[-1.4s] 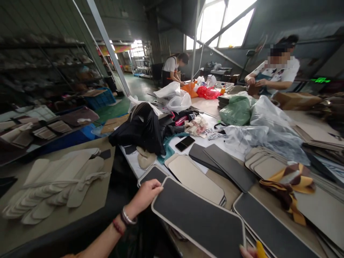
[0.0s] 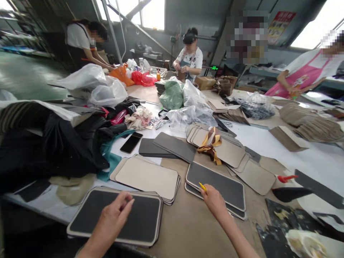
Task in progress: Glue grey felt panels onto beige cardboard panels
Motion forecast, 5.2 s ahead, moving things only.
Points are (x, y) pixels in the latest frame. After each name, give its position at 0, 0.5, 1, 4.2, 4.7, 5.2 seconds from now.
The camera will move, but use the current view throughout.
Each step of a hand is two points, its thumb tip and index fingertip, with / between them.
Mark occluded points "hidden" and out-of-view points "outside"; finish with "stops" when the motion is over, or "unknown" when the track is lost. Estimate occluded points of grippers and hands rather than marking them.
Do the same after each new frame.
yellow-handled glue brush: (203, 188) (178, 183) (177, 177) hidden hidden (251, 239)
stack of beige cardboard panels: (146, 178) (149, 180) (143, 174) (217, 233) stops
beige cardboard panel: (146, 177) (149, 178) (143, 172) (218, 231) stops
left hand: (131, 202)/(129, 204) (129, 170)/(126, 164) (130, 162)/(122, 163) unknown
right hand: (201, 189)/(201, 192) (173, 187)/(176, 191) (165, 177)/(166, 180) unknown

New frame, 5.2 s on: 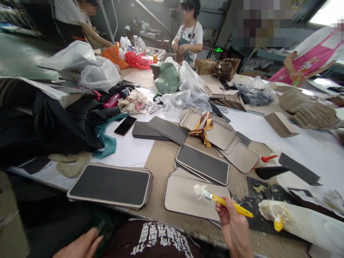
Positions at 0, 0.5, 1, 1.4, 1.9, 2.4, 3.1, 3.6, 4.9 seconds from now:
yellow-handled glue brush: (223, 202) (188, 187) (229, 200) (248, 220) (191, 212) (201, 215) (193, 198) (247, 210) (228, 233)
left hand: (121, 217)/(116, 223) (169, 212)/(175, 202) (168, 210)/(176, 202) (168, 210)/(176, 202) (169, 197)/(177, 196) (166, 188)/(175, 191) (168, 205)/(169, 205) (167, 205)/(169, 207) (167, 202)/(171, 203)
right hand: (227, 199)/(224, 199) (189, 183)/(189, 184) (228, 195)/(227, 196) (247, 215)/(245, 217) (188, 210)/(186, 207) (201, 210)/(201, 212) (194, 196)/(192, 197) (247, 206)/(244, 207) (226, 230)/(223, 225)

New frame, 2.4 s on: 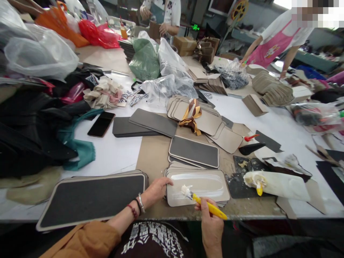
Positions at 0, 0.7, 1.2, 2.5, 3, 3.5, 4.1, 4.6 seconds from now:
yellow-handled glue brush: (203, 204) (193, 189) (238, 186) (228, 212) (190, 190) (203, 191) (232, 191) (244, 199)
left hand: (164, 186)/(173, 186) (168, 201)/(170, 200) (167, 201)/(170, 203) (168, 199)/(172, 198) (167, 194)/(166, 193) stops
right hand: (203, 199)/(201, 200) (194, 188)/(191, 188) (239, 184)/(236, 184) (226, 211)/(223, 206) (189, 188)/(186, 188) (206, 190)/(204, 189) (232, 188)/(228, 187) (244, 196)/(239, 196)

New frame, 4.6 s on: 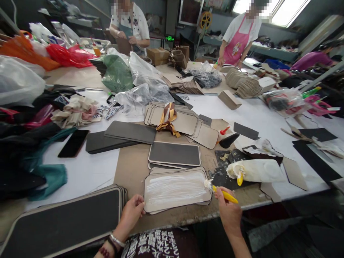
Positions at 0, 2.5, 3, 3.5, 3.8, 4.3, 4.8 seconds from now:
yellow-handled glue brush: (221, 192) hidden hidden (213, 195) (211, 185) (211, 184) (210, 182)
grey felt panel: hidden hidden hidden (176, 199) (177, 189) stops

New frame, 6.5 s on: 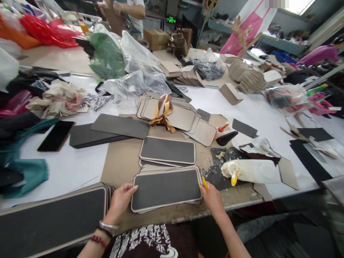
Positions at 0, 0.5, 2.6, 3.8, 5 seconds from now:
yellow-handled glue brush: (205, 184) (205, 183) (114, 195) (112, 199) (110, 199)
beige cardboard panel: (167, 188) (166, 185) outside (29, 230) (47, 226)
grey felt panel: (167, 188) (167, 189) (56, 226) (63, 221) (57, 223)
left hand: (141, 186)/(137, 190) (140, 184)/(137, 189) outside outside outside
right hand: (202, 186)/(201, 188) (199, 186)/(201, 188) (96, 208)/(113, 205) (99, 209)/(112, 211) (103, 207)/(107, 208)

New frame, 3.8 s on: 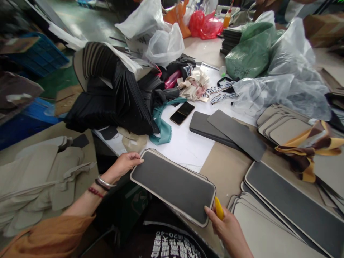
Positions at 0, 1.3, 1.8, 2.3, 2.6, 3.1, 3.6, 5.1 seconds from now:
yellow-handled glue brush: (219, 209) (215, 206) (230, 199) (328, 253) (298, 251) outside outside outside
beige cardboard panel: (173, 186) (170, 184) (167, 183) (174, 182) stops
grey felt panel: (173, 186) (170, 184) (166, 183) (174, 182) stops
left hand: (146, 160)/(142, 162) (148, 161)/(142, 163) (147, 160)/(142, 160) (189, 192)/(189, 182) (234, 248)/(249, 242) (227, 233)/(240, 237) (229, 233)/(244, 237) (238, 241)/(243, 237)
right hand: (206, 207)/(214, 219) (207, 207)/(210, 212) (223, 199)/(224, 205) outside/(310, 236) (309, 251)/(288, 243) outside outside outside

